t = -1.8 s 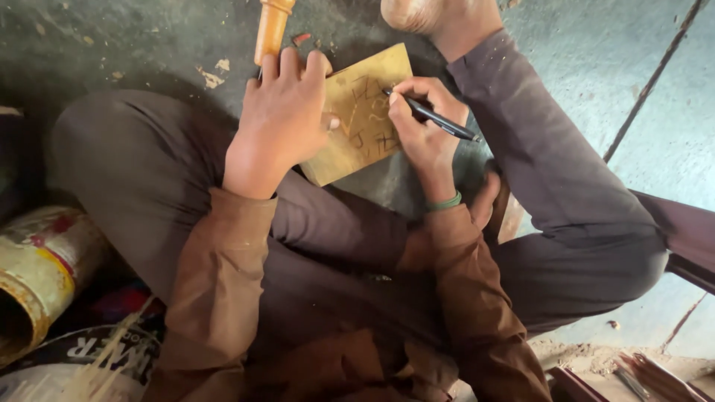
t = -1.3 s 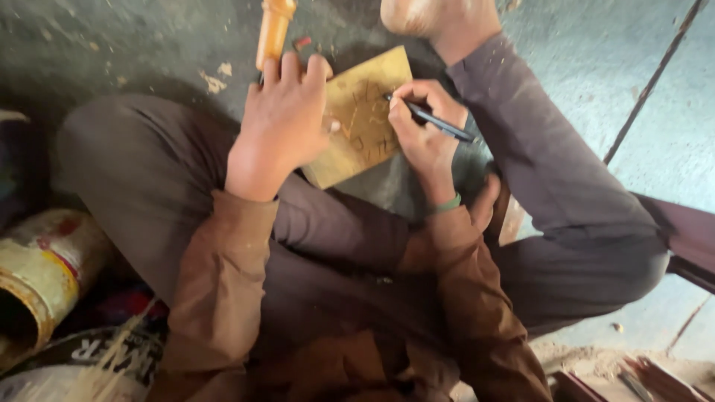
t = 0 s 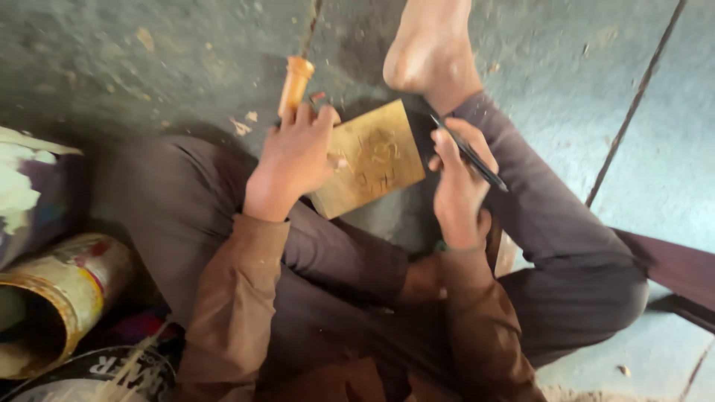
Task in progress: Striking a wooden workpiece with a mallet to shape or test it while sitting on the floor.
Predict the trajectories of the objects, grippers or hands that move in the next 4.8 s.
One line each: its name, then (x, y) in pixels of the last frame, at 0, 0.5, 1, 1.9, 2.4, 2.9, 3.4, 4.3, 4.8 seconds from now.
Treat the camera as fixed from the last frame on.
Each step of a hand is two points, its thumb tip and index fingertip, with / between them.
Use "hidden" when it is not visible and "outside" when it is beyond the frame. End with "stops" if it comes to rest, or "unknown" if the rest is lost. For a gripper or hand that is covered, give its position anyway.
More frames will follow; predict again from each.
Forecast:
black pen: (469, 154) (560, 230) (440, 196) (404, 212) stops
flat wooden block with drawn symbols: (360, 161) (363, 160) (357, 180) (344, 200) stops
chisel with orange wooden handle: (294, 92) (294, 92) (294, 92) (339, 70) (347, 87) (322, 88) (319, 87) (326, 84) (331, 87)
long wooden mallet: hidden hidden hidden hidden hidden hidden (450, 111) (445, 137) (444, 140)
left hand: (340, 165)/(331, 122) (375, 207)/(359, 106) (341, 186)/(343, 141) (357, 78)/(334, 61) (378, 78)/(363, 80) (365, 70)/(350, 87) (362, 76)/(353, 81) (366, 69)/(362, 102) (368, 73)/(362, 102)
right hand: (441, 135)/(446, 124) (517, 226)/(503, 217) (441, 223)/(451, 205) (378, 35)/outside (372, 368)/(476, 293) unknown

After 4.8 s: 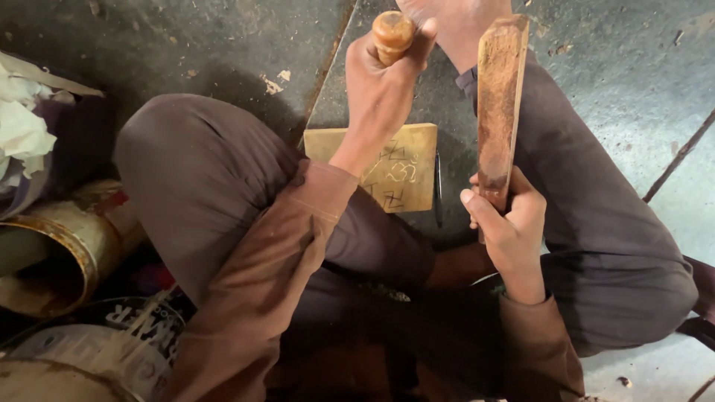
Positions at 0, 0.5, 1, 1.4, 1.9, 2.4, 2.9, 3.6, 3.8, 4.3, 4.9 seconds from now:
chisel with orange wooden handle: (392, 38) (413, 50) (426, 52) (418, 49) (421, 47) (426, 50) (409, 37) (432, 61) (439, 53) stops
long wooden mallet: (499, 115) (498, 112) (538, 80) (504, 78) (508, 66) (514, 71) (659, 74) (516, 83) (584, 57) (574, 57) (528, 63)
left hand: (432, 28)/(417, 62) (451, 49)/(427, 75) (458, 59)/(444, 70) (455, 56)/(440, 67) (454, 54)/(440, 65) (453, 60)/(437, 69) (447, 47)/(428, 69) (466, 70)/(440, 84) (466, 72)/(441, 84) (462, 71)/(438, 81) (456, 74)/(434, 81)
right hand: (467, 193)/(475, 182) (472, 190)/(480, 175) (531, 167)/(554, 124) (536, 153)/(546, 119) (530, 144)/(544, 102) (562, 142)/(550, 126) (577, 162)/(587, 137) (552, 147)/(586, 124) (546, 140)/(580, 98) (545, 140)/(573, 96) (546, 129)/(565, 73)

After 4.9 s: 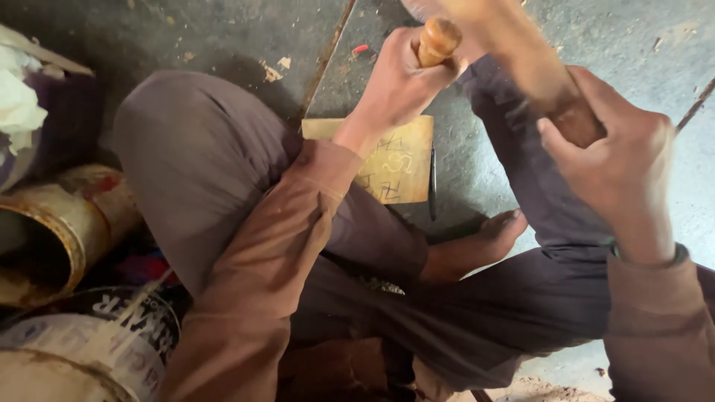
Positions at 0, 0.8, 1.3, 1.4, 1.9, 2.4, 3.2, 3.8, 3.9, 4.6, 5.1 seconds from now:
chisel with orange wooden handle: (437, 44) (429, 43) (425, 44) (422, 42) (428, 44) (419, 48) (389, 18) (423, 40) (429, 46) (509, 124) (510, 125)
long wooden mallet: (525, 58) (506, 54) (554, 54) (552, 50) (524, 39) (597, 35) (637, 49) (626, 48) (624, 50) (632, 138) (626, 147)
left hand: (455, 66)/(433, 73) (452, 64)/(435, 72) (453, 65)/(437, 76) (453, 64)/(436, 75) (454, 67)/(441, 73) (451, 67)/(437, 78) (429, 23)/(418, 44) (439, 60)/(429, 38) (454, 70)/(447, 54) (502, 147)/(493, 135) (499, 150)/(484, 143)
right hand: (540, 121)/(559, 68) (543, 115)/(569, 84) (542, 116)/(566, 85) (546, 111)/(576, 93) (540, 106)/(565, 67) (545, 101)/(571, 75) (575, 92)/(586, 92) (566, 97)/(581, 90) (565, 95)/(578, 91) (564, 173)/(579, 166) (544, 201)/(554, 195)

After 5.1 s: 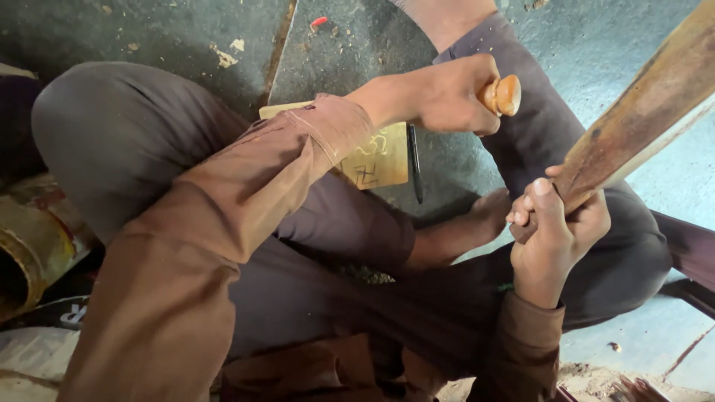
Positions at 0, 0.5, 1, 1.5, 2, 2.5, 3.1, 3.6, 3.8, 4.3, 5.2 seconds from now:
chisel with orange wooden handle: (499, 96) (496, 79) (488, 43) (501, 83) (503, 84) (500, 99) (498, 90) (498, 89) (498, 89) (490, 98) (494, 86)
long wooden mallet: (637, 112) (631, 109) (631, 110) (609, 114) (613, 117) (539, 156) (572, 162) (558, 157) (560, 158) (596, 148) (541, 147)
left hand: (488, 126)/(471, 119) (490, 110)/(481, 105) (487, 82)/(486, 78) (489, 122)/(477, 119) (488, 123)/(473, 118) (475, 134)/(466, 127) (480, 130)/(464, 122) (478, 128)/(460, 124) (477, 128)/(460, 124) (464, 135)/(452, 124) (473, 126)/(468, 113)
right hand: (542, 181)/(554, 172) (536, 179)/(547, 171) (537, 181)/(549, 172) (535, 188)/(547, 181) (538, 188)/(549, 174) (510, 230)/(516, 231) (521, 234)/(516, 235) (511, 227)/(510, 226) (511, 227)/(511, 225) (526, 234)/(519, 238) (525, 224)/(533, 210)

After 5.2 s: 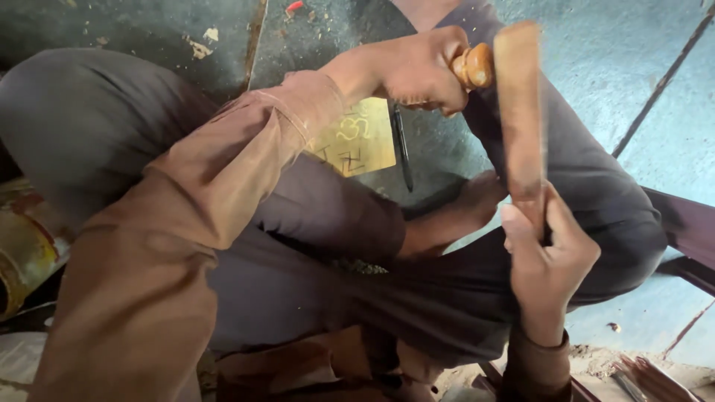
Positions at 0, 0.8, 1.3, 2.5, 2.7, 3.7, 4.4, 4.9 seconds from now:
chisel with orange wooden handle: (473, 67) (468, 55) (464, 49) (451, 43) (452, 39) (437, 24) (426, 42) (415, 27)
long wooden mallet: (523, 125) (577, 87) (558, 80) (574, 64) (566, 60) (499, 58) (593, 53) (477, 85)
left hand: (455, 110)/(449, 96) (454, 100)/(446, 91) (457, 91)/(449, 82) (446, 87)/(439, 84) (445, 87)/(438, 83) (437, 71)/(427, 76) (428, 81)/(437, 63) (425, 80)/(439, 68)
right hand: (511, 205)/(519, 190) (522, 188)/(515, 192) (528, 171)/(526, 169) (527, 165)/(518, 178) (516, 162)/(522, 160) (499, 157)/(512, 160) (519, 163)/(513, 185) (526, 163)/(528, 167)

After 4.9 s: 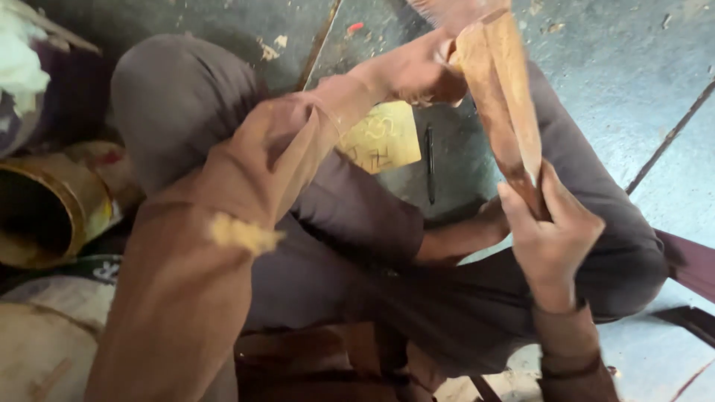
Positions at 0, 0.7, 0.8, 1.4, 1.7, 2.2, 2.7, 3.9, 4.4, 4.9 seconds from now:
chisel with orange wooden handle: (454, 55) (452, 63) (457, 61) (437, 21) (437, 19) (412, 4) outside outside (374, 11) hidden
long wooden mallet: (505, 108) (542, 89) (541, 106) (616, 113) (618, 116) (611, 112) (613, 105) (447, 89) (470, 84) (563, 44)
left hand: (458, 101)/(471, 92) (452, 102)/(458, 84) (455, 100)/(460, 80) (443, 79)/(471, 18) (448, 66)/(458, 29) (432, 30)/(421, 26) outside/(373, 17) outside/(394, 25) outside/(399, 27) unknown
right hand: (545, 180)/(547, 184) (512, 176)/(524, 169) (526, 174)/(525, 178) (565, 183)/(552, 189) (570, 180)/(555, 192) (564, 177)/(550, 189) (558, 172)/(543, 185) (417, 149)/(433, 156) (427, 145)/(440, 155) (537, 89)/(548, 82)

